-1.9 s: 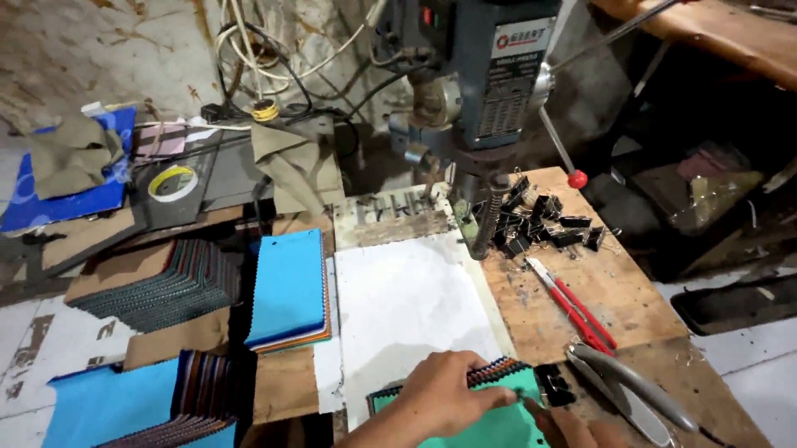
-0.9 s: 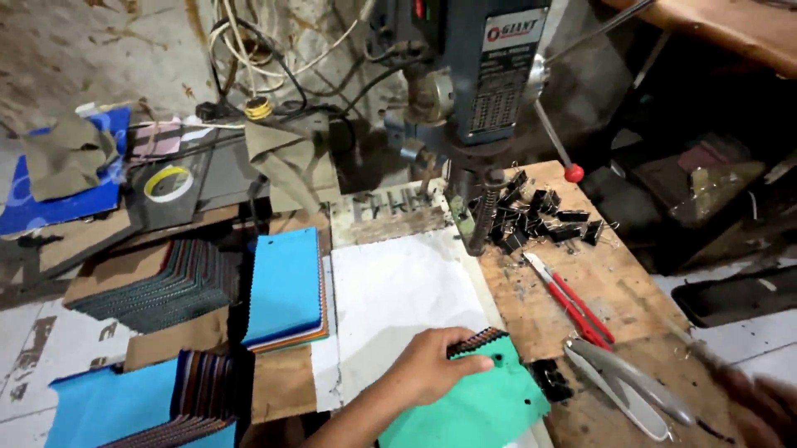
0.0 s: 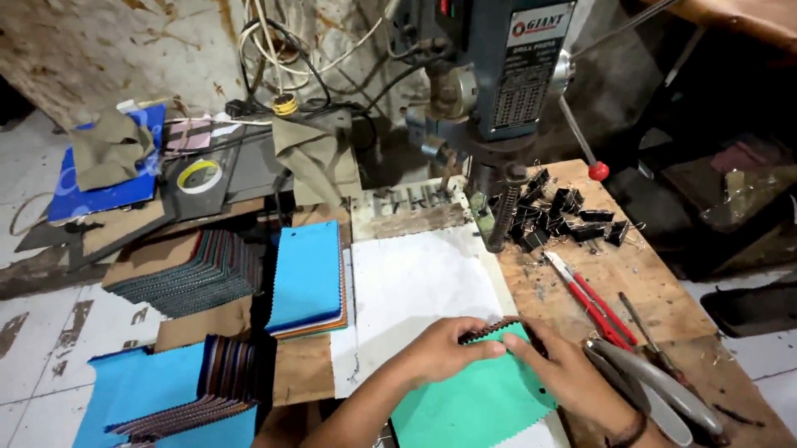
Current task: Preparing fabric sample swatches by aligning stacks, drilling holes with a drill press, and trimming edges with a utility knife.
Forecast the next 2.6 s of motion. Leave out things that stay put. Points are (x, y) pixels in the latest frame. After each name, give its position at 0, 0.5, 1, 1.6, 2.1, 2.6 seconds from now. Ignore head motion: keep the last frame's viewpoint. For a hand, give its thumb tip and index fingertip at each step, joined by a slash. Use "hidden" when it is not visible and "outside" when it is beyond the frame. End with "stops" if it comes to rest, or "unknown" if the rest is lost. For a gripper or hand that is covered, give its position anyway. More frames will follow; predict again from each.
green and blue fabric swatch stack: (473, 396) (464, 401) (463, 373) (444, 372) (439, 378) (447, 379)
left hand: (504, 345)/(487, 325) (522, 397)/(517, 367) (496, 383)/(464, 329) (401, 339)/(369, 307) (460, 346)/(440, 306) (439, 436)/(436, 399)
right hand: (507, 334)/(501, 320) (509, 346)/(526, 335) (539, 359)/(513, 326) (478, 373)/(483, 358) (473, 437)/(470, 381) outside/(502, 425)

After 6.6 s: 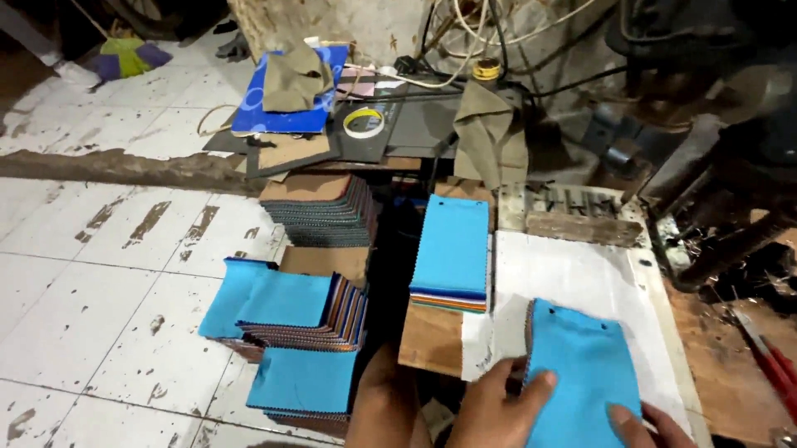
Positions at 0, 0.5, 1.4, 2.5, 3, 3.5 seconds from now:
green and blue fabric swatch stack: (582, 380) (462, 224) (455, 239) stops
left hand: (550, 367)/(534, 365) (436, 212)/(437, 215) (431, 231)/(419, 233) (383, 238)/(386, 235) (350, 267)/(371, 262) (348, 261)/(366, 261)
right hand: (610, 391)/(625, 396) (484, 230)/(482, 232) (473, 250)/(490, 248) (495, 275)/(510, 255) (519, 366)/(516, 331) (514, 373)/(519, 346)

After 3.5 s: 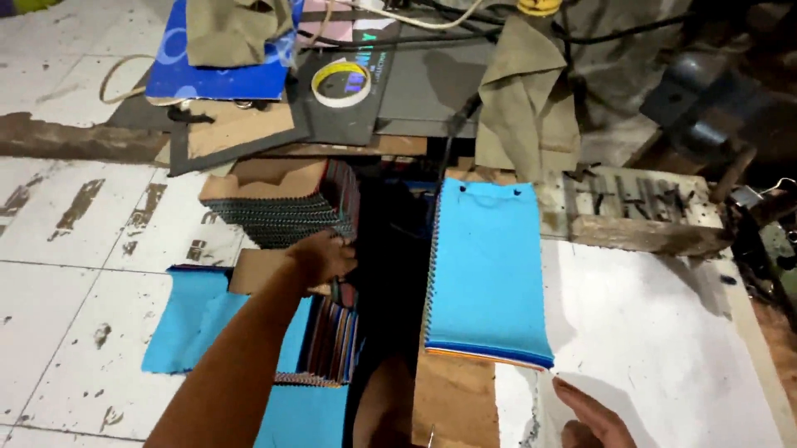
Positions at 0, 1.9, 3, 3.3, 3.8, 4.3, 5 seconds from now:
brown-topped fabric swatch stack: (264, 182) outside outside outside outside outside outside
left hand: (330, 265)/(353, 264) outside/(662, 389) outside outside outside outside outside
right hand: (557, 428)/(556, 385) outside outside outside outside outside outside

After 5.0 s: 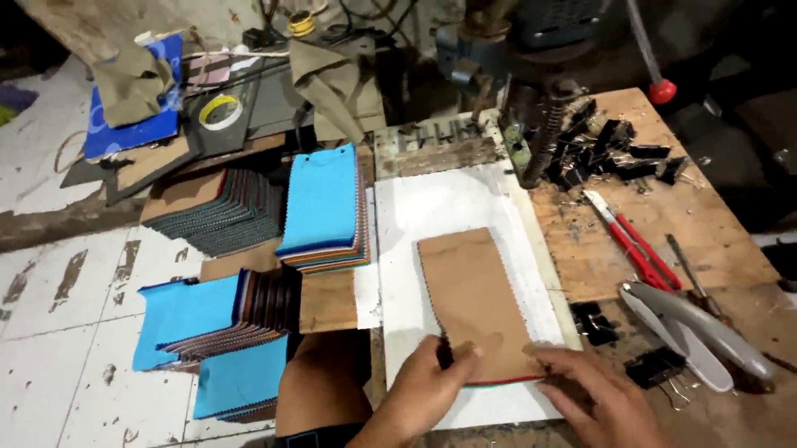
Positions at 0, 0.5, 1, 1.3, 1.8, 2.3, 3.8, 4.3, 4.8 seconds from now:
brown-topped fabric swatch stack: (476, 306) (488, 300) (486, 307) (493, 303) (491, 301) (480, 300) (484, 310) (489, 333) (460, 324)
grey plier stapler: (691, 333) (691, 333) (691, 333) (691, 333) (691, 333) (691, 333) (662, 316) (625, 282) (488, 319)
left hand: (480, 344)/(467, 349) (499, 322)/(472, 333) (464, 299)/(448, 315) (481, 279)/(449, 294) (468, 315)/(439, 286) (458, 386)/(456, 371) (458, 257)/(453, 231) (421, 297)/(423, 295) (419, 304)/(421, 296)
right hand: (546, 389)/(542, 356) (607, 398)/(589, 379) (556, 389)/(551, 351) (559, 393)/(552, 357) (559, 395)/(549, 358) (538, 389)/(523, 363) (651, 313)/(649, 283) (601, 287)/(612, 258) (465, 327)/(467, 301)

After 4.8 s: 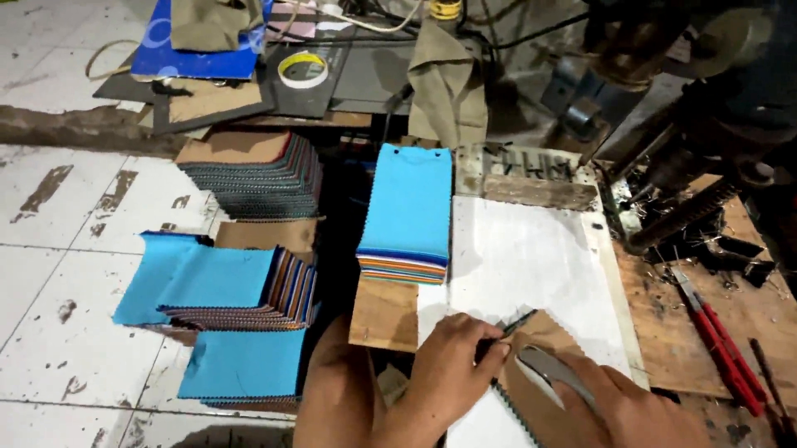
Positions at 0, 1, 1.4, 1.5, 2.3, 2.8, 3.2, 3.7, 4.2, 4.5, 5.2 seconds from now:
brown-topped fabric swatch stack: (548, 380) (545, 387) (546, 385) (543, 383) (543, 376) (541, 375) (543, 381) (541, 378) (548, 386) (553, 396) (555, 400)
grey plier stapler: (563, 377) (581, 362) (581, 358) (580, 359) (580, 357) (569, 350) (561, 366) (565, 369) (558, 358) (559, 363) (555, 364)
left hand: (504, 346)/(499, 334) (510, 334)/(509, 318) (517, 332)/(511, 330) (516, 332)/(510, 333) (518, 334)/(503, 342) (519, 336)/(511, 337) (513, 328)/(517, 335) (512, 328)/(513, 338) (512, 328)/(515, 334) (519, 332)/(520, 334) (521, 336)/(515, 343)
right hand: (557, 386)/(552, 354) (575, 370)/(566, 345) (574, 367)/(562, 344) (574, 366)/(565, 345) (564, 355)/(566, 348) (557, 347)/(575, 351) (559, 374)/(564, 344) (565, 375)/(554, 338) (561, 383)/(562, 341) (565, 364)/(556, 341) (581, 377)/(561, 335)

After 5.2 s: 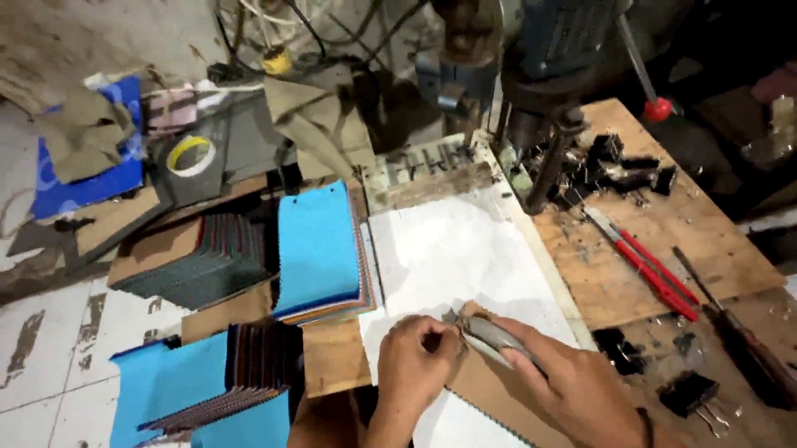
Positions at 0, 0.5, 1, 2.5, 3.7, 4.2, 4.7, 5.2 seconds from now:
brown-topped fabric swatch stack: (501, 383) (501, 382) (498, 384) (502, 387) (505, 390) (508, 389) (517, 389) (515, 388)
grey plier stapler: (501, 345) (503, 347) (514, 342) (497, 341) (527, 330) (522, 325) (519, 331) (511, 350)
right hand: (510, 355)/(488, 319) (508, 370)/(499, 323) (511, 379)/(490, 336) (510, 353)/(498, 317) (530, 379)/(495, 336) (534, 367)/(494, 342) (536, 342)/(500, 327) (508, 365)/(493, 334)

